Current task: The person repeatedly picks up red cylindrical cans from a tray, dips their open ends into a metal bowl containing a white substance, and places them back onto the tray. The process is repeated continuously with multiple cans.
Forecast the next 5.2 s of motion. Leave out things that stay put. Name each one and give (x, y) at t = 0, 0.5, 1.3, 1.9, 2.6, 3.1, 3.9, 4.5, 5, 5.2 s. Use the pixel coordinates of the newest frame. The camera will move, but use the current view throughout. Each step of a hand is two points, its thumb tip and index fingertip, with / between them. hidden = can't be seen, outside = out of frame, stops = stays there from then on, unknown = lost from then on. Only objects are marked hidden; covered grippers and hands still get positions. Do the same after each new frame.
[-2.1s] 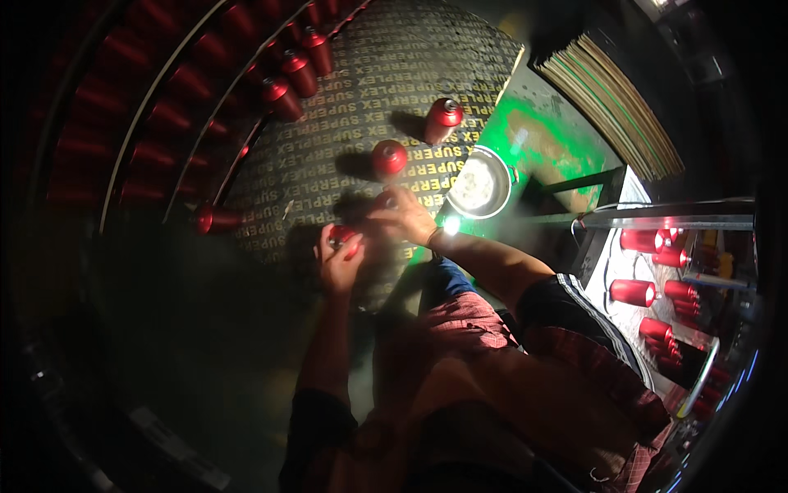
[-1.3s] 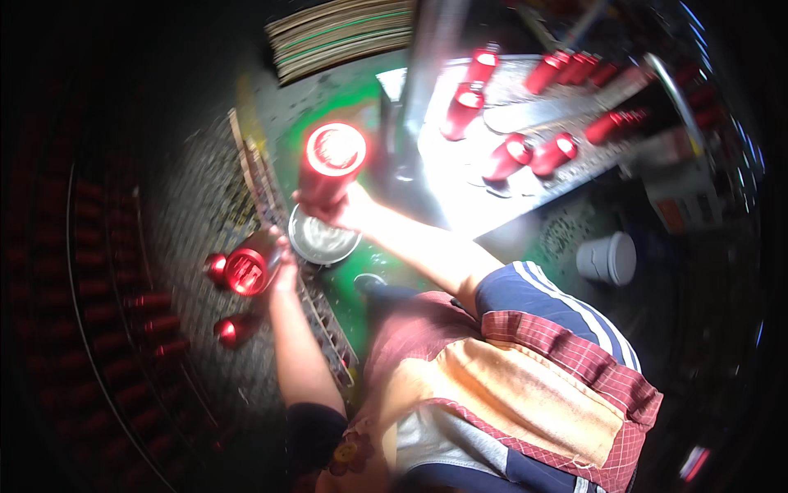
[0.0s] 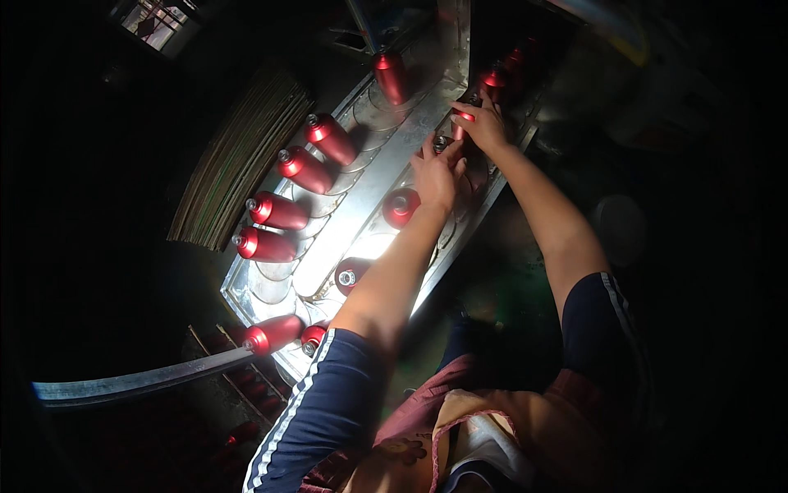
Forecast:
red metal bottle: (443, 155) (478, 138) hidden hidden hidden hidden hidden hidden hidden hidden
red metal bottle: (465, 121) (498, 108) hidden hidden hidden hidden hidden hidden hidden hidden
red metal bottle: (263, 463) (263, 463) (263, 463) (276, 452) (287, 488) outside stops
red metal bottle: (243, 434) (243, 434) (243, 434) (237, 390) (245, 453) (259, 477) stops
red metal bottle: outside outside outside outside outside outside outside outside (273, 447) (238, 450)
red metal bottle: (242, 480) (242, 480) (242, 480) (242, 480) (242, 480) (242, 480) (241, 487) (231, 423) (248, 389) (220, 382)
left hand: (462, 165)/(462, 141) (422, 373)/(425, 360) (290, 490)/(273, 490) (258, 459)/(258, 450) (285, 488)/(278, 486) outside outside outside/(254, 483) (256, 439)/(257, 431) (232, 453)/(226, 447)
right hand: (457, 118)/(452, 100) (455, 262)/(448, 260) (256, 448)/(238, 447) (232, 382)/(238, 384) (240, 443)/(233, 437) (264, 482)/(255, 487) (240, 487)/(229, 489) (220, 424)/(223, 420) (232, 379)/(233, 380) (200, 374)/(198, 363)

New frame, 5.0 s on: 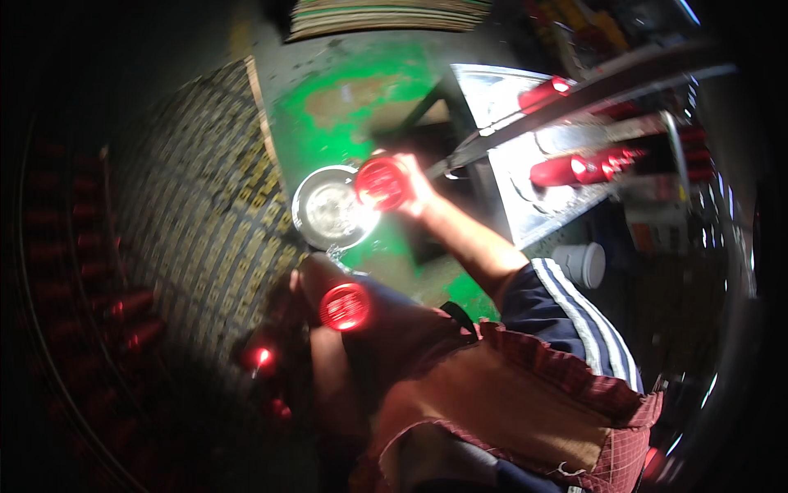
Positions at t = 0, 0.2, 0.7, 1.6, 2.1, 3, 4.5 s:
red metal bottle: (278, 407) (278, 407) (278, 407) (278, 407) (278, 407) (278, 407) (252, 394)
red metal bottle: (259, 355) (259, 355) (259, 355) (259, 355) (259, 355) (259, 355) (241, 335)
red metal bottle: (335, 293) (282, 283) (193, 312) (187, 328) stops
red metal bottle: (385, 182) (335, 147) (207, 230) (203, 241) stops
red metal bottle: (139, 335) (139, 335) (139, 335) (145, 347) (315, 291) (346, 349) hidden
red metal bottle: (128, 304) (128, 304) (128, 304) (122, 280) (361, 102) (336, 223) (259, 290)
left hand: (294, 274)/(310, 258) (247, 290)/(229, 273) (210, 307)/(194, 297) (139, 351)/(126, 353) (254, 280)/(260, 259) (309, 352)/(303, 336) (256, 386)/(248, 386)
right hand: (389, 153)/(370, 157) (360, 108)/(347, 95) (221, 244)/(197, 245) (122, 269)/(106, 263) (368, 105)/(337, 122) (352, 183)/(330, 172) (252, 339)/(238, 327)

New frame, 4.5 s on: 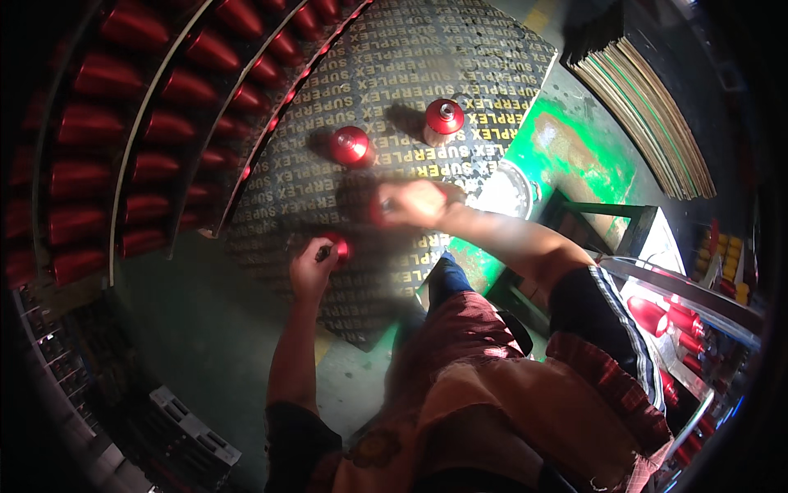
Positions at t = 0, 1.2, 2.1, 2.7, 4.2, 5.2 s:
red metal bottle: (330, 250) (326, 200) (344, 361) hidden hidden (650, 437)
red metal bottle: (387, 206) (441, 151) (530, 395) (623, 428) hidden hidden
red metal bottle: (351, 147) (349, 143) (392, 291) (563, 352) hidden (661, 412)
red metal bottle: (443, 120) (439, 113) (585, 368) (643, 427) (672, 403) (678, 412)
red metal bottle: hidden (358, 173) (396, 332) (540, 382) hidden (647, 431)
red metal bottle: (441, 197) (477, 158) (595, 390) (607, 450) (653, 414) (656, 425)
left hand: (336, 248)/(329, 241) (354, 161)/(334, 140) (357, 302)/(359, 285) (569, 350)/(567, 332) (666, 381)/(667, 371) (651, 424)/(654, 412)
right hand: (389, 217)/(388, 198) (432, 147)/(440, 118) (552, 378)/(569, 350) (634, 429)/(637, 428) (671, 402)/(672, 400) (665, 416)/(669, 410)

